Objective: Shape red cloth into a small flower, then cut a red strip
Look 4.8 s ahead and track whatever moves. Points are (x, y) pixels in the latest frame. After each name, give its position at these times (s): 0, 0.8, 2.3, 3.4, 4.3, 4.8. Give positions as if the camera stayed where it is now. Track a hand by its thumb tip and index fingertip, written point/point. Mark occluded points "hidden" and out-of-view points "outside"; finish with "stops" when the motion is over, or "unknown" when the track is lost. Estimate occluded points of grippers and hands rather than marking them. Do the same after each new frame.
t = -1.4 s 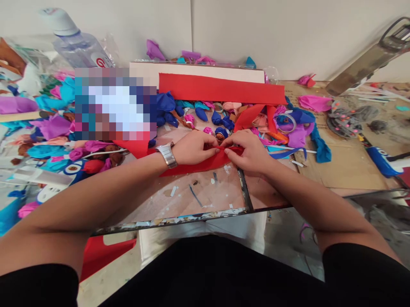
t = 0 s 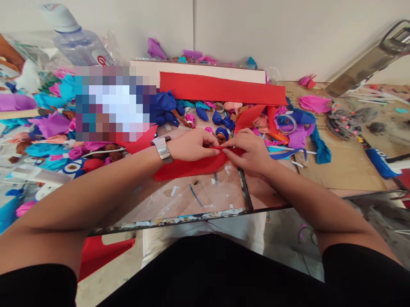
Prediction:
red cloth strip: (195, 167) (192, 167) (205, 165) stops
left hand: (218, 152)/(216, 154) (216, 152)/(215, 155) (220, 146)/(221, 147) (221, 146)/(218, 151) (216, 143)/(210, 150) (216, 147)/(208, 153)
right hand: (223, 150)/(220, 149) (223, 151)/(219, 151) (227, 147)/(225, 149) (226, 147)/(225, 147) (229, 136)/(230, 133) (232, 132)/(233, 135)

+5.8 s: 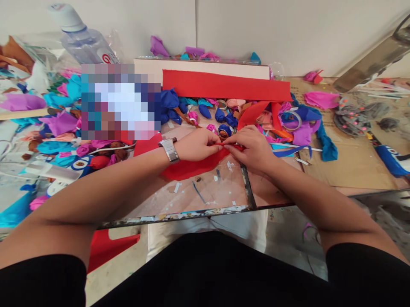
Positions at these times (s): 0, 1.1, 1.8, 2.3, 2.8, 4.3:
red cloth strip: (195, 167) (195, 167) (219, 157) (219, 158) (219, 154) (222, 153)
left hand: (221, 148)/(215, 154) (223, 146)/(220, 151) stops

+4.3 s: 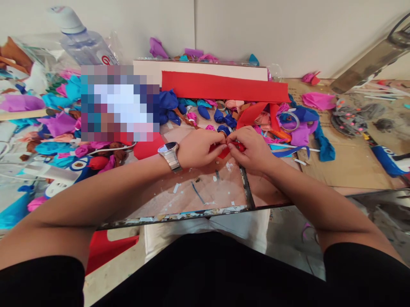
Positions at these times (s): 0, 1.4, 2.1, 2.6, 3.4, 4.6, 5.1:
red cloth strip: (221, 153) (195, 163) (196, 167) (198, 168) (198, 169) (198, 168) (196, 166)
left hand: (226, 147)/(220, 151) (210, 145)/(208, 148) (220, 143)/(214, 150) (221, 148)/(217, 151) (226, 148)/(219, 153) (220, 149)/(214, 154) (217, 149)/(210, 155)
right hand: (230, 147)/(228, 147) (232, 140)/(227, 134) (226, 147)/(224, 146) (226, 148)/(225, 149) (228, 148)/(225, 149) (227, 147)/(227, 149) (230, 140)/(228, 138)

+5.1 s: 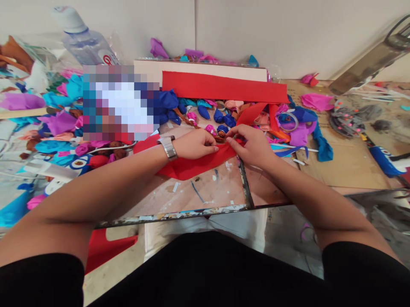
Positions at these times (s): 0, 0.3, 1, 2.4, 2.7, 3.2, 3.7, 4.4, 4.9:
left hand: (217, 149)/(209, 155) (217, 152)/(208, 157) (217, 152)/(206, 155) (212, 159)/(203, 160) (213, 159)/(203, 160) (213, 157)/(203, 158) (213, 156)/(204, 158) (220, 157)/(213, 160) (219, 154)/(216, 159)
right hand: (229, 140)/(227, 138) (236, 127)/(240, 130) (226, 140)/(227, 131) (234, 142)/(233, 154) (237, 142)/(241, 154) (238, 124)/(232, 148) (234, 132)/(229, 143) (223, 157)/(222, 151) (223, 155)/(221, 153)

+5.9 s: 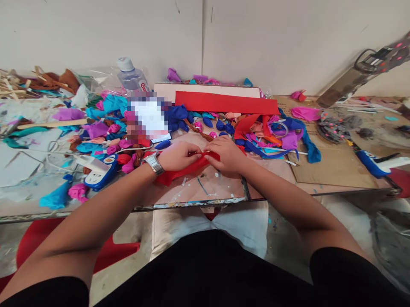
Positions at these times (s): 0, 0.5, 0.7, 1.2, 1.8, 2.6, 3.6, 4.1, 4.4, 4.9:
red cloth strip: (187, 170) (183, 177) (182, 179) (182, 177) (181, 179) (184, 179) (183, 176) (180, 177) (180, 178) (185, 176)
right hand: (205, 157)/(203, 153) (205, 160)/(204, 160) (205, 158)/(204, 158) (207, 157)/(202, 157) (206, 156)/(204, 157) (209, 158)/(209, 159) (208, 153)/(206, 153) (207, 156)/(204, 156) (206, 156)/(205, 155) (208, 155)/(208, 157)

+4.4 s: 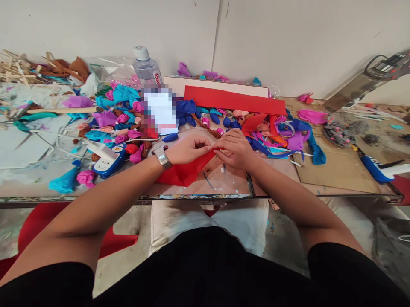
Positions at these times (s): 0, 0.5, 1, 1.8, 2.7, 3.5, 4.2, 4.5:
red cloth strip: (187, 171) (192, 169) (192, 170) (191, 168) (188, 169) (191, 169) (209, 159) (210, 158)

